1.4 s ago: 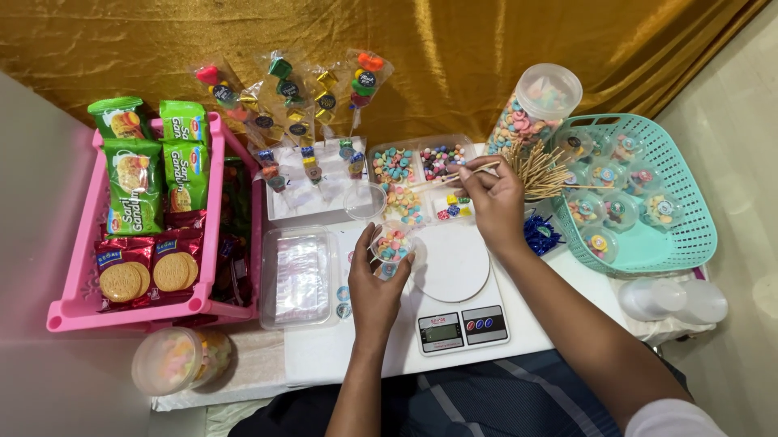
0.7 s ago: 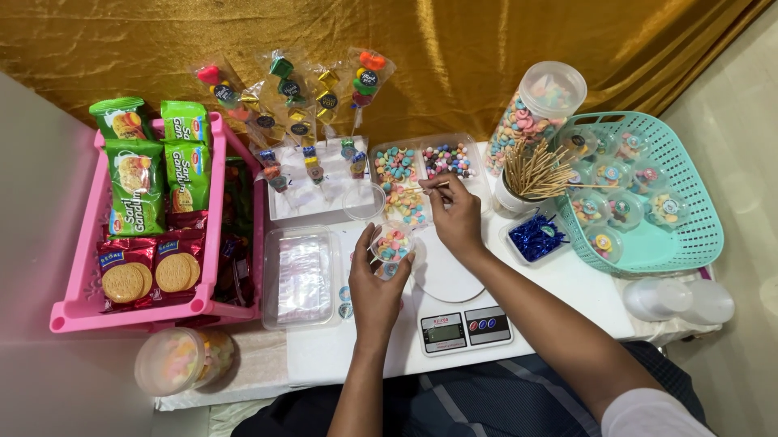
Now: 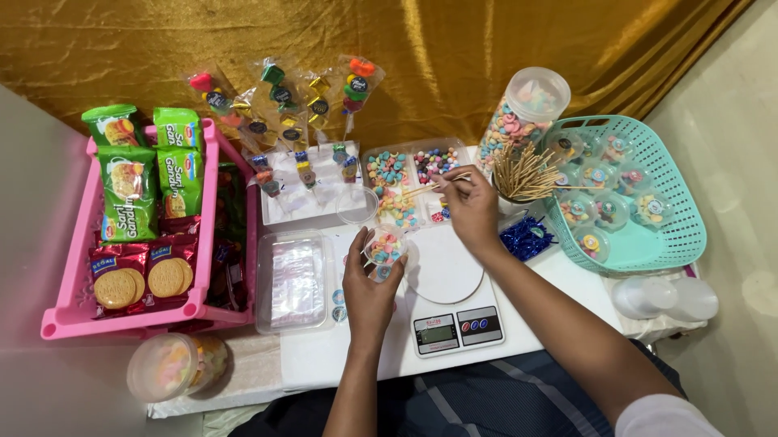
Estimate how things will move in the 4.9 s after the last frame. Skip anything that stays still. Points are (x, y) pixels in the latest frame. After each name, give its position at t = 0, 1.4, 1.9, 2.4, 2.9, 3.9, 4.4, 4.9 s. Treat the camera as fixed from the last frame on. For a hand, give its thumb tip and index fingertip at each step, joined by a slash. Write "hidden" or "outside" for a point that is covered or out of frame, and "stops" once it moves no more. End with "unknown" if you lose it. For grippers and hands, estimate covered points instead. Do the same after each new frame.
pair of thin wooden sticks: (432, 186) (441, 192) (413, 199) (417, 197) (414, 200) (424, 195) (420, 226) (427, 194)
right hand: (439, 181)/(444, 178) (450, 186)/(454, 184) (413, 202)/(408, 200) (423, 196)/(419, 194) (417, 201)/(411, 200) (429, 196)/(426, 192) (423, 217)/(423, 207) (440, 192)/(433, 188)

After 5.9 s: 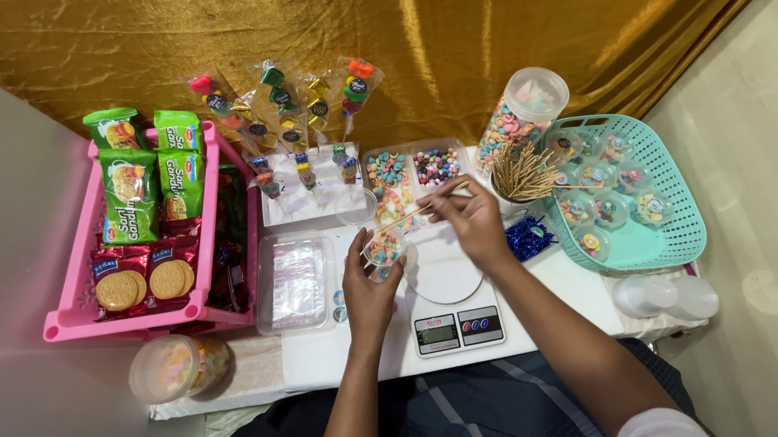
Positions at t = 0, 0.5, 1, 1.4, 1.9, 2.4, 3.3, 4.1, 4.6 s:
pair of thin wooden sticks: (423, 208) (437, 177) (407, 181) (424, 176) (417, 222) (426, 166) (436, 175) (441, 175) (420, 180)
right hand: (432, 196)/(439, 191) (445, 172)/(451, 171) (407, 184)/(403, 186) (425, 176)/(428, 173) (418, 218)/(421, 214) (429, 167)/(432, 165) (443, 168)/(447, 167) (443, 169)/(446, 167) (421, 182)/(418, 180)

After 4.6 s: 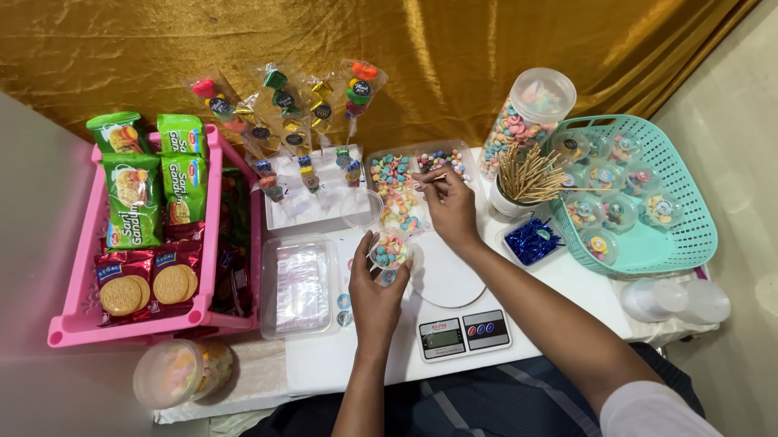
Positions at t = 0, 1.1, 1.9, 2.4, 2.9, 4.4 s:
pair of thin wooden sticks: (424, 182) (427, 220) (428, 174) (438, 177) (431, 219) (419, 193)
right hand: (425, 184)/(422, 182) (427, 217)/(430, 211) (429, 174)/(425, 169) (450, 171)/(455, 168) (432, 214)/(436, 208) (426, 191)/(422, 190)

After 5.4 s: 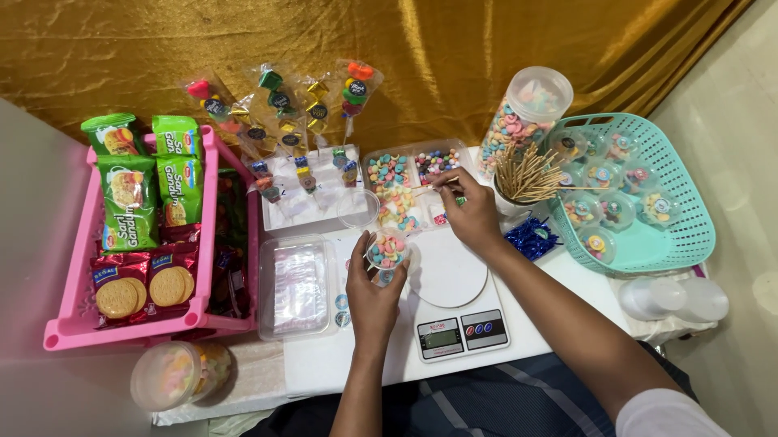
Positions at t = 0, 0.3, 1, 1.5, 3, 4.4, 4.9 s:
small clear plastic candy cup with hinged lid: (387, 251) (388, 252) (387, 252) (388, 252) (371, 255) (378, 251) (379, 252)
pair of thin wooden sticks: (429, 187) (419, 190) (430, 186) (432, 228) (409, 207) (439, 189) (425, 194)
right hand: (441, 186)/(435, 186) (430, 189)/(422, 190) (446, 183)/(440, 181) (436, 223)/(442, 221) (412, 207)/(407, 208) (448, 187)/(450, 187) (438, 193)/(432, 192)

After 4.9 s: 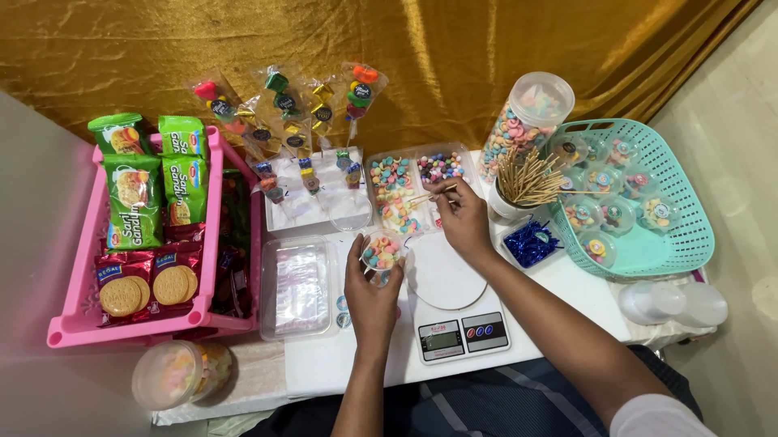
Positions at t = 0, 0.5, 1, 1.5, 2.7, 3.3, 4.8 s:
pair of thin wooden sticks: (427, 197) (435, 192) (426, 222) (432, 205) (427, 212) (429, 225) (427, 172)
right hand: (439, 196)/(434, 194) (448, 188)/(449, 185) (425, 222)/(431, 219) (445, 203)/(441, 203) (438, 214)/(431, 213) (429, 223)/(434, 218) (427, 171)/(425, 170)

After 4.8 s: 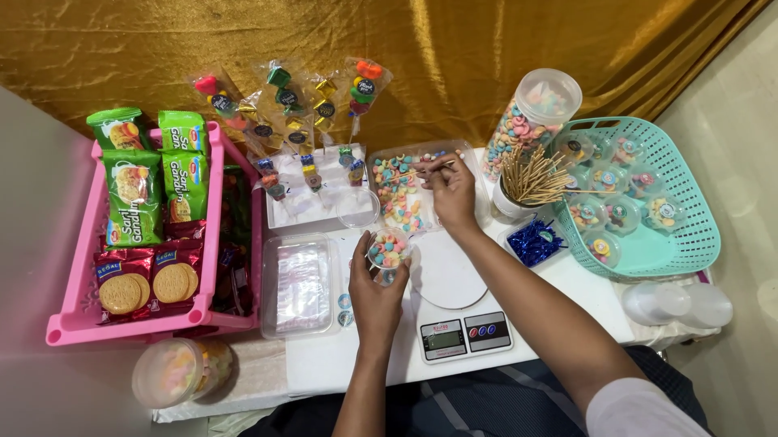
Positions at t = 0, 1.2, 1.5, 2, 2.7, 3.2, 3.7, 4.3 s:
pair of thin wooden sticks: (430, 170) (451, 170) (423, 159) (416, 154) (444, 191) (455, 170) (434, 173) (448, 170)
right hand: (430, 168)/(429, 168) (442, 170)/(445, 166) (424, 158)/(423, 163) (420, 154)/(416, 161) (443, 187)/(451, 181) (452, 170)/(455, 167) (435, 173)/(431, 172) (452, 164)/(456, 162)

